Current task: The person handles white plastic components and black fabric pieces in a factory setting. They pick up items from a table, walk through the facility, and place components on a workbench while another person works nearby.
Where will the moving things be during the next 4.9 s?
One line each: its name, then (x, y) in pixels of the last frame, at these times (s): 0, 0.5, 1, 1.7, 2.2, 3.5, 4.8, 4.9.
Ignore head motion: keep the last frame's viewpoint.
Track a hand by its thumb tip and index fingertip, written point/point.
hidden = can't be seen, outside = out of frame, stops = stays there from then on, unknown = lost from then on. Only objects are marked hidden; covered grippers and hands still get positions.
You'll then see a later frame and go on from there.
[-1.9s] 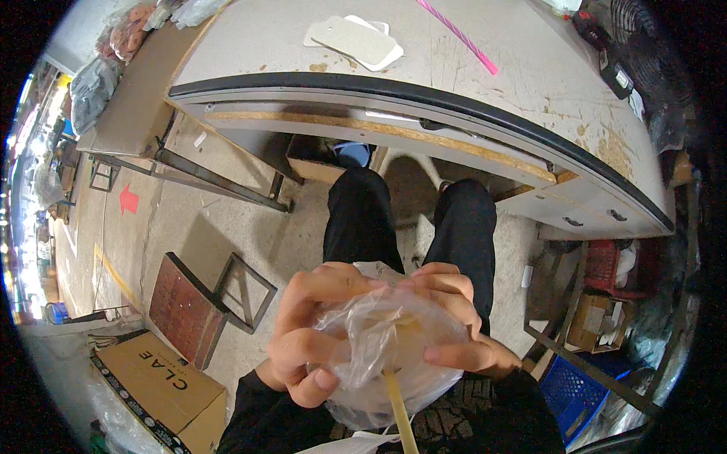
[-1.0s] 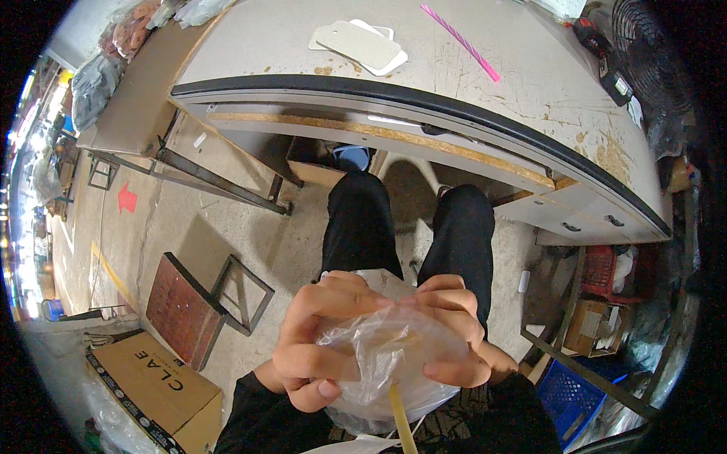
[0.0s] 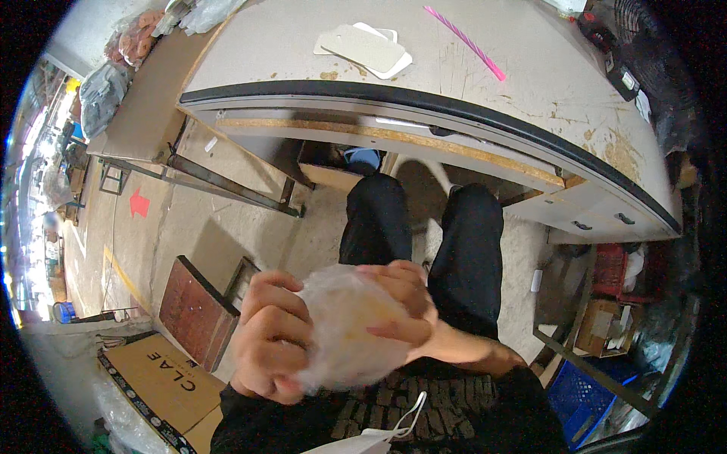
plastic drink cup with straw in a clear bag: (350, 327) (288, 251) (311, 170) hidden hidden hidden hidden hidden
left hand: (300, 387)/(303, 360) (239, 235)/(248, 235) (287, 161)/(287, 160) (319, 151)/(314, 148) (324, 172)/(317, 167) (392, 219)/(367, 178) stops
right hand: (358, 352)/(359, 326) (364, 271)/(370, 222) (448, 211)/(465, 187) (435, 204)/(450, 198) (430, 219)/(443, 203) (429, 360)/(384, 312) (385, 427)/(357, 392) (379, 425)/(353, 387)

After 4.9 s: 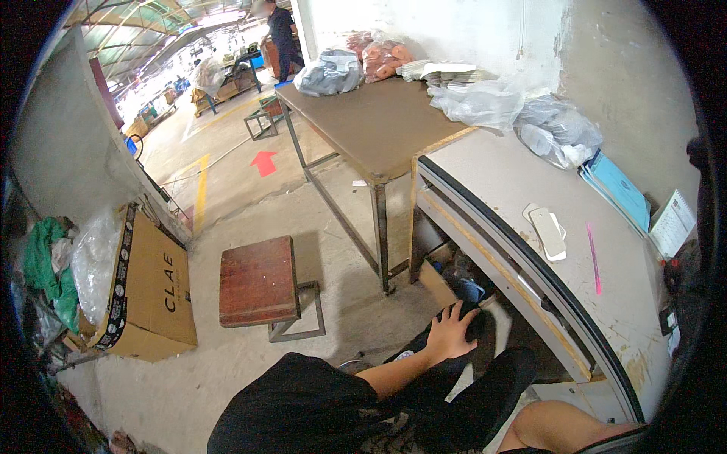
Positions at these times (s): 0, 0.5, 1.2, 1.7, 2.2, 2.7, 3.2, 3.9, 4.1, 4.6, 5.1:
left hand: (473, 342)/(476, 308) (470, 342)/(476, 308) (469, 341)/(477, 309) (471, 342)/(477, 310) (488, 273)/(500, 269) (543, 232)/(560, 203) (540, 243)/(562, 204) (539, 229)/(552, 206) (530, 225)/(550, 200) (533, 224)/(548, 208) (529, 223)/(547, 208)
right hand: (529, 384)/(503, 380) outside outside (540, 240)/(565, 225) (547, 247)/(564, 227) (562, 253)/(574, 223) (558, 254)/(567, 226) (554, 247)/(565, 229) stops

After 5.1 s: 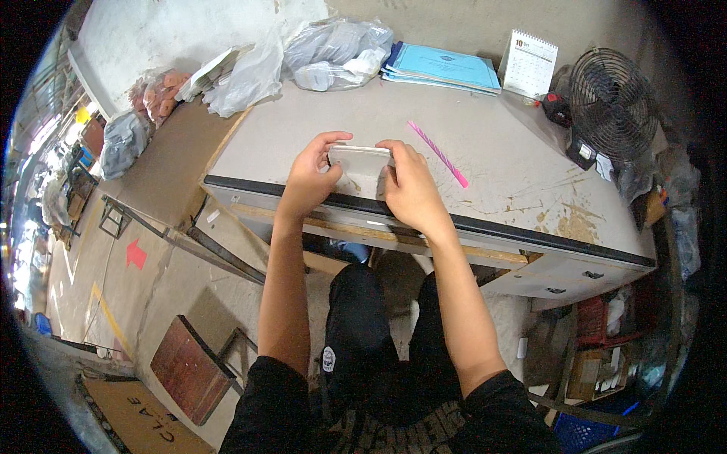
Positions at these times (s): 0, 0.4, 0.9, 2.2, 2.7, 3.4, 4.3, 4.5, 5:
stack of white flat cards: (359, 159) (365, 158) (365, 152) (335, 188) (289, 444) (196, 318) (136, 329) (127, 333) (110, 300)
pink striped pen: (438, 153) (430, 144) (430, 158) (406, 211) (266, 188) (226, 189) (129, 164) (130, 111) (142, 125)
left hand: (337, 168)/(349, 139) (338, 165)/(348, 142) (340, 164)/(343, 145) (335, 220)/(320, 217) (287, 434)/(293, 439) (211, 327)/(213, 326) (149, 337)/(152, 332) (138, 343)/(142, 340) (124, 299)/(126, 297)
right hand: (386, 171)/(384, 148) (440, 156)/(444, 141) (456, 178)/(460, 172) (425, 217)/(425, 227) (269, 180)/(278, 185) (228, 182)/(239, 180) (127, 155)/(133, 156) (118, 125)/(129, 126) (130, 134)/(132, 146)

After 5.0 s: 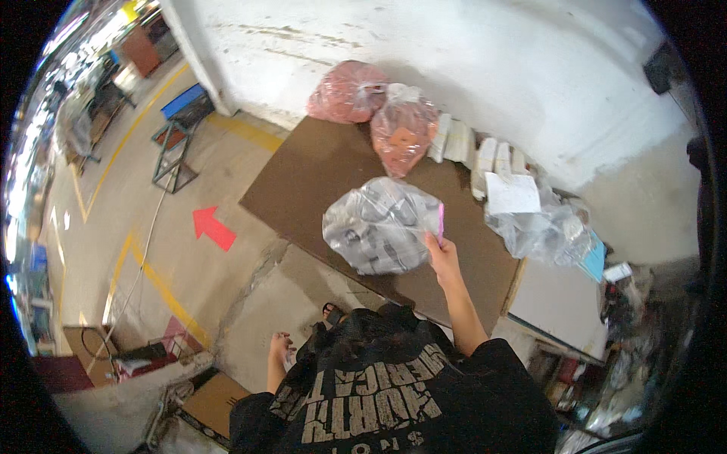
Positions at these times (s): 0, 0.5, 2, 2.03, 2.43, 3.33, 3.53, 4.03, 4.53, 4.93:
pink striped pen: (441, 222) (412, 247) (452, 273) (453, 271) (453, 272) (459, 262) (463, 261) (465, 260) stops
clear bag of gray and white components: (382, 226) (490, 275) (446, 261) stops
left hand: (288, 339)/(286, 334) (304, 318)/(306, 313) (420, 275)/(430, 248) stops
right hand: (426, 229)/(420, 241) (428, 261)/(431, 267) (461, 288)/(466, 265) (462, 288)/(466, 265) (462, 286)/(465, 263) (463, 282)/(478, 265) (464, 281)/(477, 266) (465, 279)/(476, 265) (466, 277)/(479, 262) (465, 278)/(481, 262)

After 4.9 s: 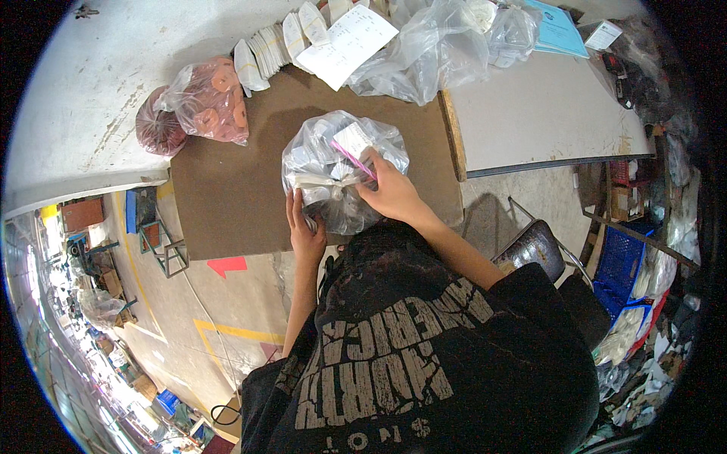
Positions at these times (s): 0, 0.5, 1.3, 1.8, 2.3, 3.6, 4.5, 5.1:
pink striped pen: (354, 161) (357, 158) (372, 146) (415, 142) (436, 143) (204, 262) (191, 264) (146, 291)
left hand: (317, 216)/(298, 190) (318, 217)/(297, 189) (316, 215)/(297, 190) (310, 225)/(293, 201) (300, 310)/(297, 305) (278, 330)/(278, 327) (221, 348)/(224, 346) (180, 343)/(185, 340)
right hand: (360, 187)/(375, 149) (360, 185)/(383, 145) (374, 170)/(387, 144) (398, 164)/(389, 152) (418, 151)/(416, 139) (211, 270)/(215, 275) (187, 270)/(194, 267) (146, 292)/(148, 290)

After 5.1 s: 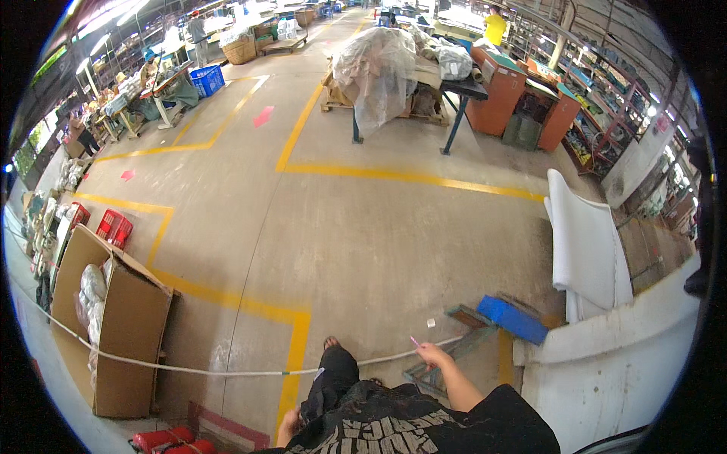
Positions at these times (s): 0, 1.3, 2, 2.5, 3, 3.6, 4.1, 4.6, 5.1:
pink striped pen: (417, 345) (361, 124) (323, 92) (324, 74) (324, 58) (324, 44) (326, 37) stops
left hand: (300, 403)/(303, 408) (287, 168)/(286, 176) (275, 96)/(274, 100) (273, 92)/(273, 94) (278, 56)/(278, 57) (283, 57)/(283, 58) (292, 35)/(292, 36) (295, 40)/(295, 41) (300, 31)/(300, 32)
right hand: (417, 351)/(417, 355) (357, 124)/(359, 129) (321, 92)/(322, 94) (320, 75)/(321, 76) (324, 67)/(323, 68) (321, 44)/(323, 46) (324, 50)/(323, 51) (327, 31)/(327, 33) (328, 33)/(327, 35)

